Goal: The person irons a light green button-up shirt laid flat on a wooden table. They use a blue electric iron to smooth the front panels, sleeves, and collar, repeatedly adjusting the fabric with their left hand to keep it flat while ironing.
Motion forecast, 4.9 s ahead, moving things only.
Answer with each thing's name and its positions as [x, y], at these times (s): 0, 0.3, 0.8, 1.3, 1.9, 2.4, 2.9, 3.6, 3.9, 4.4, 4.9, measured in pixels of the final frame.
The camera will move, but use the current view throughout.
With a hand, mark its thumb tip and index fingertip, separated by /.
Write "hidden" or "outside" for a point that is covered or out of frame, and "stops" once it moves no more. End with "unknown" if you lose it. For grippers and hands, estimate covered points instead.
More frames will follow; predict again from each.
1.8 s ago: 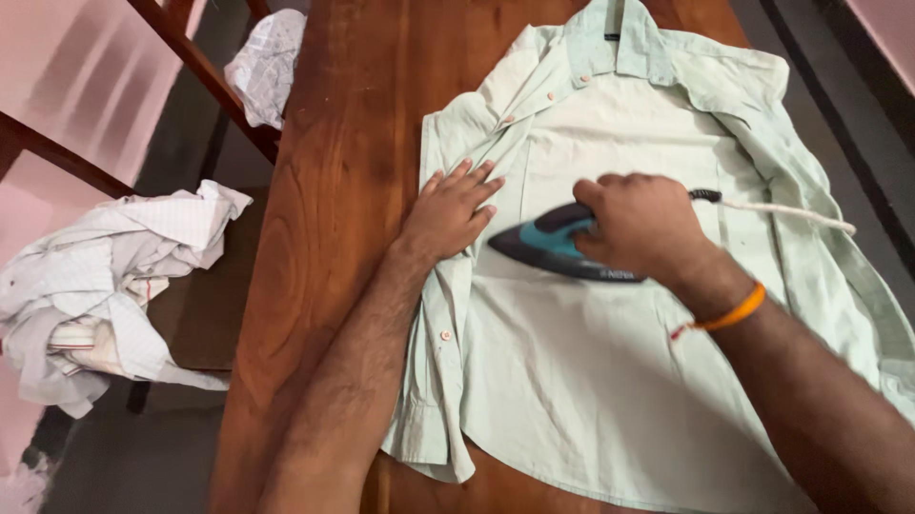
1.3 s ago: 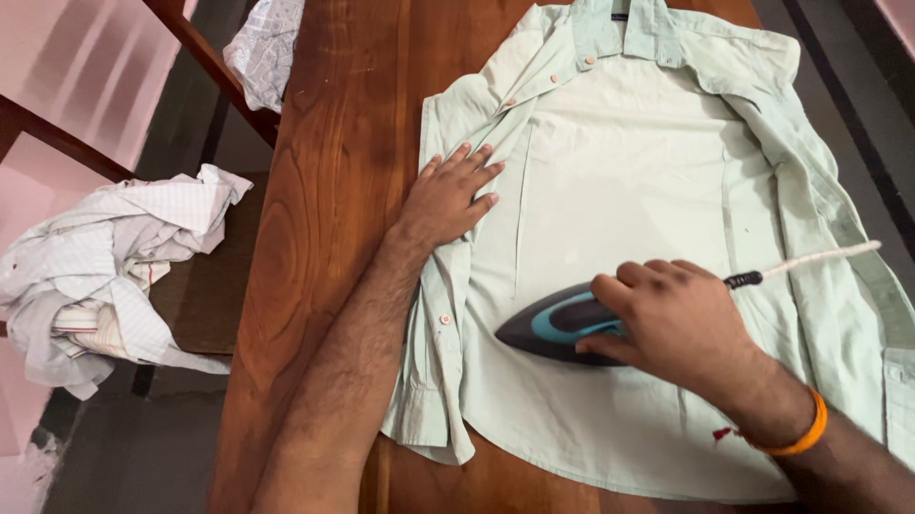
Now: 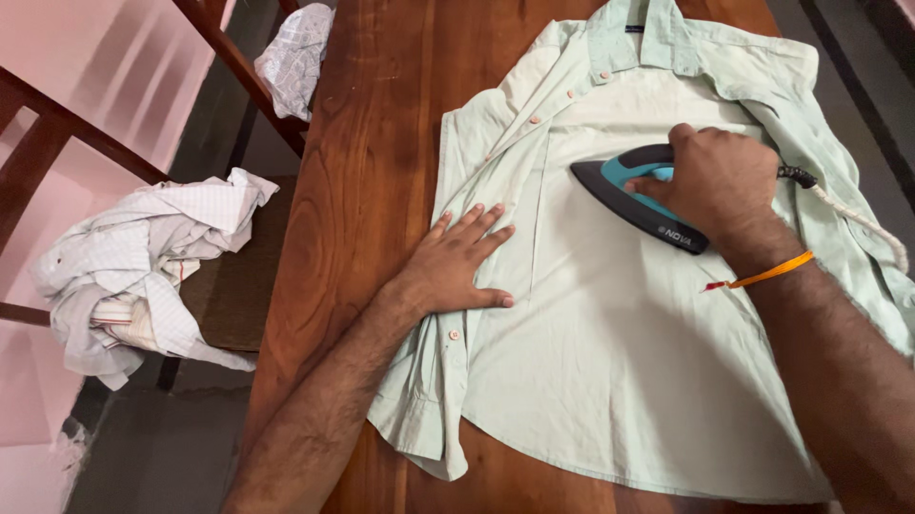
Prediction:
blue and black electric iron: [658, 191] [640, 230] [617, 306] [630, 208] [633, 200] [615, 329] [625, 242] [658, 206] [621, 310] [575, 355] [600, 209]
left hand: [513, 306]/[509, 227] [507, 307]/[502, 220] [500, 303]/[497, 217] [500, 303]/[498, 218] [499, 304]/[498, 217] [499, 288]/[497, 215] [499, 292]/[497, 216] [498, 296]/[497, 218] [497, 293]/[494, 218] [494, 266]/[497, 219] [496, 273]/[493, 216]
right hand: [628, 194]/[684, 163] [613, 232]/[663, 200] [595, 323]/[637, 283] [600, 211]/[647, 179] [604, 203]/[653, 176] [594, 348]/[639, 305] [599, 249]/[649, 218] [634, 209]/[680, 183] [599, 325]/[646, 282] [552, 383]/[590, 338] [576, 211]/[619, 181]

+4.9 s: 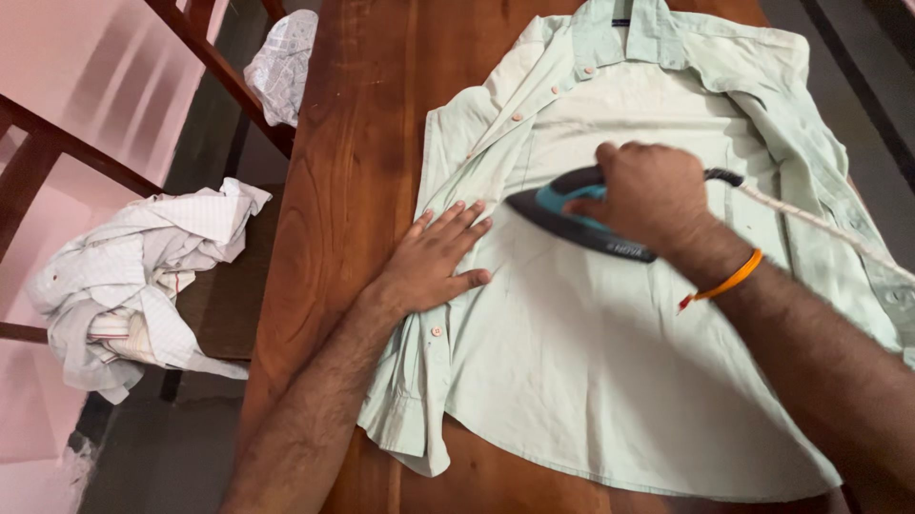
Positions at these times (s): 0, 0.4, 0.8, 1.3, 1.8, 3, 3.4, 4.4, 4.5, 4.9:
blue and black electric iron: [595, 211] [675, 148] [652, 192] [613, 370] [608, 309] [672, 315] [652, 291] [650, 174] [650, 172] [641, 186]
light green button-up shirt: [629, 271] [629, 271] [629, 271] [627, 254] [616, 243] [596, 247] [599, 248] [591, 250] stops
left hand: [491, 279]/[487, 221] [481, 289]/[479, 210] [473, 289]/[474, 208] [467, 289]/[466, 207] [454, 277]/[453, 197] [552, 364]/[562, 298] [615, 512]/[653, 431] outside/[651, 450] outside/[661, 430] outside/[775, 453]
right hand: [570, 213]/[613, 182] [644, 144]/[707, 115] [620, 191]/[675, 159] [599, 401]/[637, 354] [579, 321]/[624, 284] [642, 321]/[712, 294] [627, 290]/[688, 268] [625, 173]/[677, 142] [623, 172]/[673, 143] [611, 184]/[658, 148]

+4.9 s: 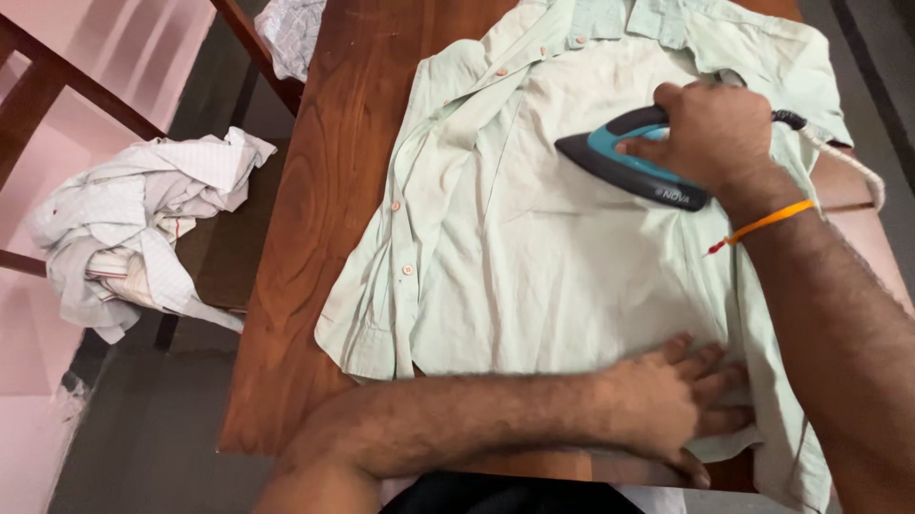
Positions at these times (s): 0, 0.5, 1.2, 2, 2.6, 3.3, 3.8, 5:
blue and black electric iron: [649, 157] [647, 286] [635, 157] [617, 180] [589, 315] [616, 115] [613, 143] [595, 291]
left hand: [702, 487]/[749, 419] outside/[751, 434] [699, 482]/[744, 439] [697, 490]/[749, 460] [697, 499]/[754, 472] [694, 478]/[750, 447] [691, 494]/[752, 473] [496, 254]/[510, 218]
right hand: [619, 153]/[669, 120] [633, 300]/[674, 259] [610, 152]/[663, 121] [593, 180]/[644, 150] [564, 328]/[618, 292] [586, 110]/[638, 78] [584, 142]/[632, 114] [570, 296]/[618, 267]

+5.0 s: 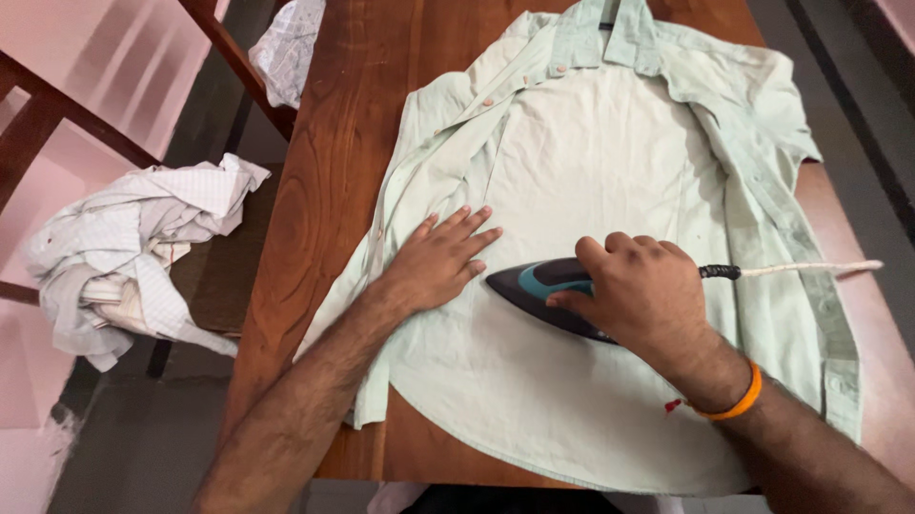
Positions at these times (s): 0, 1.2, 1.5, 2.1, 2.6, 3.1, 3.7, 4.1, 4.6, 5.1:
blue and black electric iron: [579, 297] [626, 177] [611, 222] [584, 375] [566, 274] [588, 156] [557, 265] [551, 303] [564, 300] [644, 242]
light green button-up shirt: [600, 228] [600, 228] [600, 228] [600, 228] [600, 228] [600, 228] [600, 228] [585, 235] [589, 247] [578, 273]
left hand: [484, 265]/[498, 229] [488, 269]/[495, 229] [486, 269]/[494, 230] [474, 281]/[480, 236] [468, 293]/[461, 225] [469, 293]/[463, 231] [455, 259]/[434, 197] [366, 232]/[356, 234] [414, 242]/[403, 241] [557, 339]/[538, 327]
right hand: [555, 302]/[600, 273] [598, 169]/[646, 144] [583, 217]/[634, 190] [565, 405]/[597, 356] [546, 280]/[585, 244] [561, 148]/[606, 120] [538, 273]/[575, 237] [528, 315]/[571, 279] [540, 302]/[583, 269] [615, 231]/[670, 211]

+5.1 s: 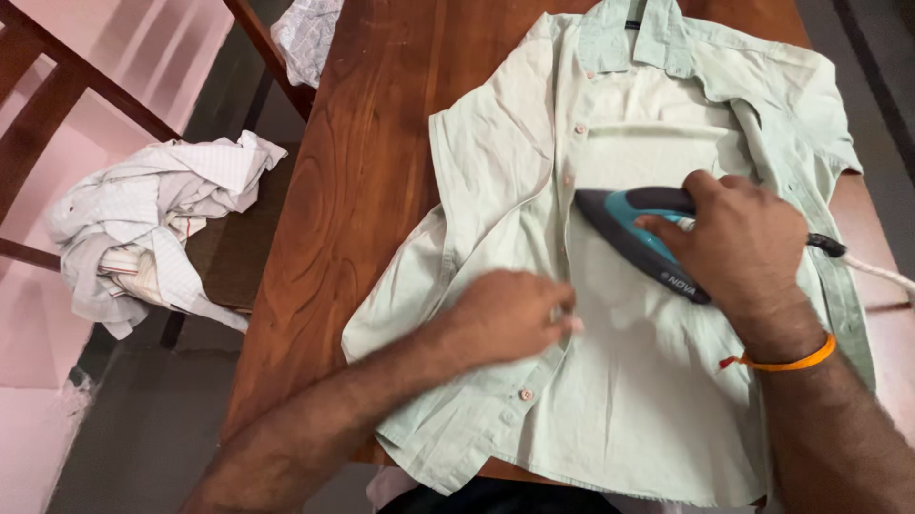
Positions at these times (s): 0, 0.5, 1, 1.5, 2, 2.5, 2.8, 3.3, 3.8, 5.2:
blue and black electric iron: [669, 237] [688, 232] [694, 238] [688, 236] [690, 234] [695, 235] [692, 237] [689, 236] [682, 239] [587, 278]
light green button-up shirt: [600, 263] [610, 252] [619, 259] [620, 255] [620, 251] [623, 259] [629, 244] [628, 233] [622, 239] [663, 209]
left hand: [573, 330]/[553, 317] [601, 312]/[594, 255] [619, 157]/[624, 143] [595, 104]/[591, 97] [575, 92]/[573, 87] [681, 93]/[664, 59] [592, 218]/[599, 161] [469, 242]/[491, 211] [414, 241]/[422, 204] [649, 460]/[679, 410]
right hand: [639, 224]/[698, 207] [653, 219]/[712, 202] [657, 222]/[714, 210] [656, 220]/[712, 212] [660, 225]/[720, 218] [663, 222]/[720, 215] [663, 221]/[717, 212] [659, 225]/[717, 216] [655, 228]/[714, 218] [570, 271]/[621, 246]

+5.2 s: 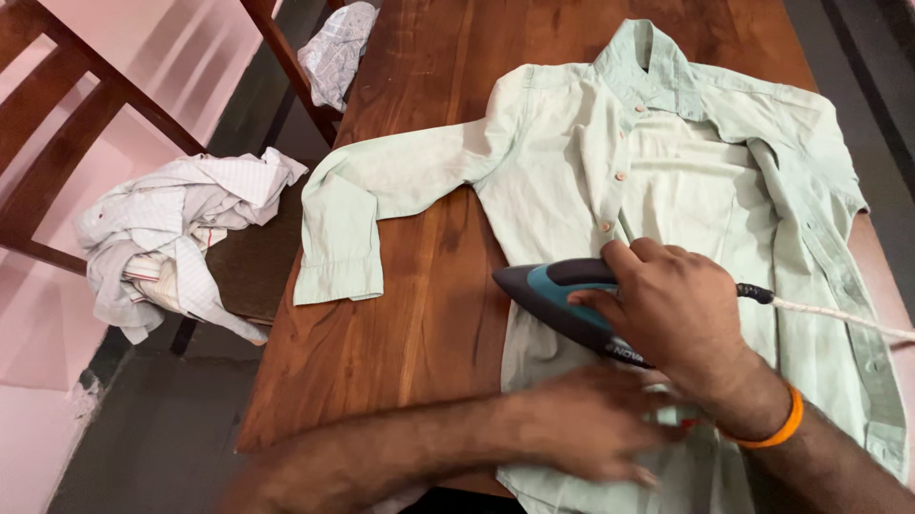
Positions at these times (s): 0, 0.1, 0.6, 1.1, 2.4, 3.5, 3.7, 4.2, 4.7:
blue and black electric iron: [589, 304] [595, 290] [607, 256] [583, 307] [597, 340] [603, 290] stops
light green button-up shirt: [665, 240] [665, 235] [661, 269] [660, 259] [672, 266] [664, 251] [669, 257] stops
left hand: [648, 488]/[678, 439] [598, 483]/[640, 429] [629, 513]/[673, 494] [639, 184]/[646, 169] [629, 188]/[632, 149] [535, 157]/[530, 136] [517, 257]/[520, 236] [502, 397]/[519, 387] [470, 415]/[482, 412]
right hand: [573, 297]/[623, 275] [577, 280]/[619, 257] [590, 239]/[632, 226] [566, 312]/[606, 293] [590, 353]/[590, 296] [584, 289]/[618, 260] [587, 285]/[625, 263] [588, 277]/[624, 258] [586, 271]/[620, 254]

